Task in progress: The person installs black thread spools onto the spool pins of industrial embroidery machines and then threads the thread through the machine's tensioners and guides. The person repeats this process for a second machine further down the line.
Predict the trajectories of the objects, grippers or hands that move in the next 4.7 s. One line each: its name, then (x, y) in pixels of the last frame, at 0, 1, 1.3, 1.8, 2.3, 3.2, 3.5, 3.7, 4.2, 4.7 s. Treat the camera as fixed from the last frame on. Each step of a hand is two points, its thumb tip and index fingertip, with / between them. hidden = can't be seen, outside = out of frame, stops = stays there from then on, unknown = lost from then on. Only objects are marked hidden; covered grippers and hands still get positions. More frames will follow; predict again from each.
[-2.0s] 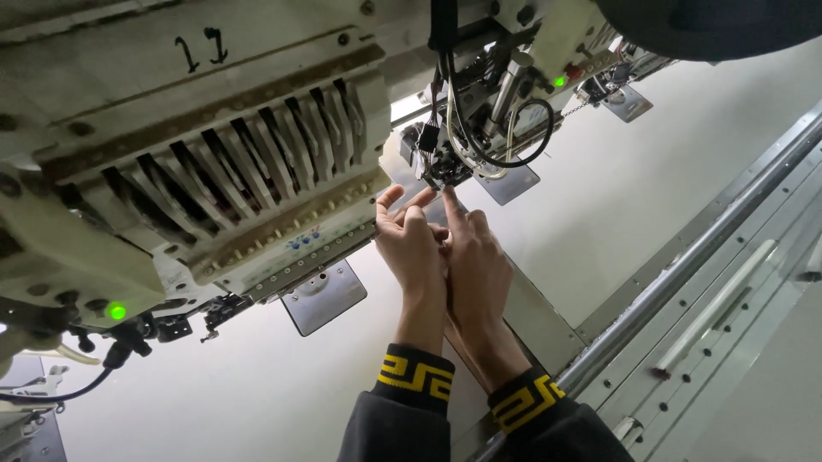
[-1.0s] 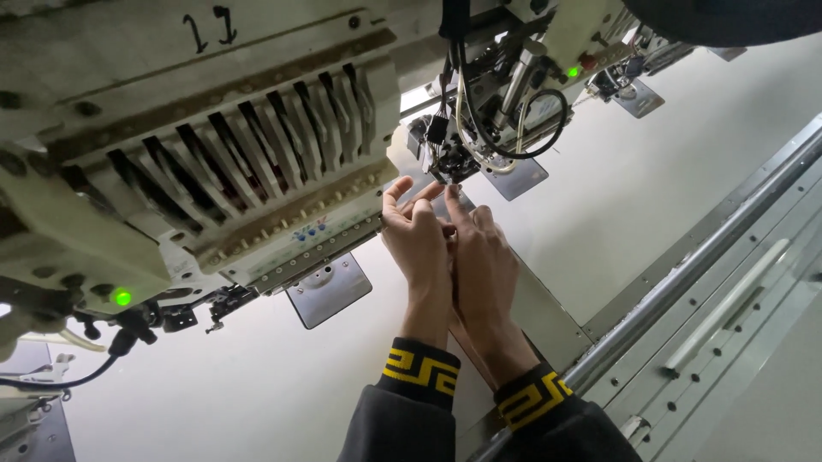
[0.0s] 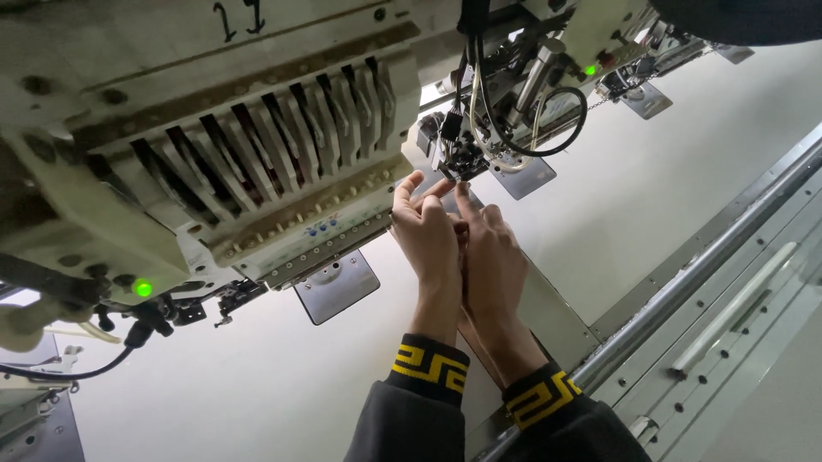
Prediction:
thin pale wire-like thread: hidden hidden (447, 188) (458, 186) (465, 184) (465, 184) (471, 180) stops
left hand: (433, 205)/(423, 175) (430, 207)/(431, 183) (433, 206)/(440, 181) (439, 210)/(450, 192) (446, 207)/(457, 190) (447, 208)/(458, 193) (448, 208)/(458, 192) (448, 207)/(457, 192) (452, 206)/(462, 191) (453, 205)/(464, 190)
right hand: (454, 230)/(463, 188) (485, 193)/(480, 168) (481, 192)/(470, 175) (483, 191)/(474, 172) (489, 195)/(482, 167) (494, 192)/(480, 178) (494, 168)/(493, 185) stops

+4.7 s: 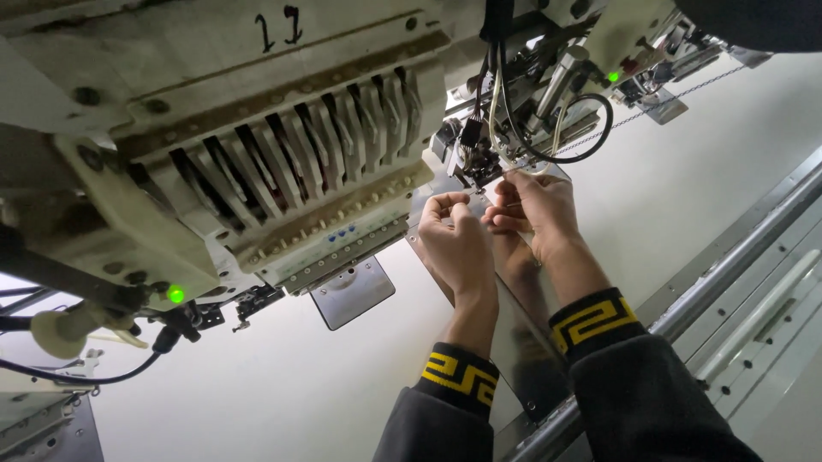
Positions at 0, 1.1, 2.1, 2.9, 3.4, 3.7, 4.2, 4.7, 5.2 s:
thin pale wire-like thread: (480, 190) (486, 187) (475, 191) (477, 182) (477, 193) (470, 192) (464, 192) (453, 197) (455, 199)
left hand: (462, 216)/(472, 200) (466, 215)/(472, 194) (471, 210)/(463, 185) (478, 180)/(476, 181) (463, 194)/(465, 196) (462, 195)/(462, 201) (451, 191)/(455, 195) (449, 185)/(449, 189) (452, 194)/(458, 195)
right hand: (506, 175)/(497, 192) (512, 182)/(497, 196) (507, 183)/(499, 166) (506, 186)/(497, 168) (508, 194)/(498, 172) stops

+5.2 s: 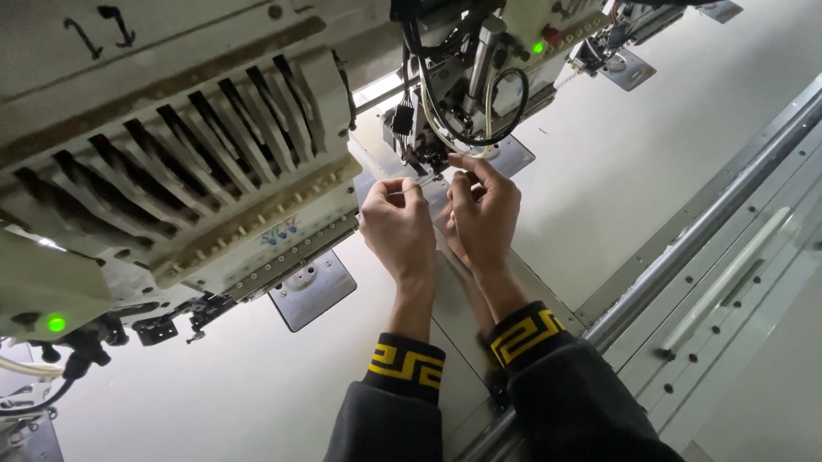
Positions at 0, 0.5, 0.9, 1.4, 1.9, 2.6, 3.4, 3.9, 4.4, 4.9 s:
right hand: (461, 177)/(451, 156) (464, 179)/(453, 157) (457, 183)/(445, 159) (464, 183)/(452, 157) (459, 183)/(445, 159) (463, 181)/(447, 159) (484, 160)/(477, 171) (472, 152)/(473, 168) (471, 152)/(469, 170) (472, 157)/(467, 171)

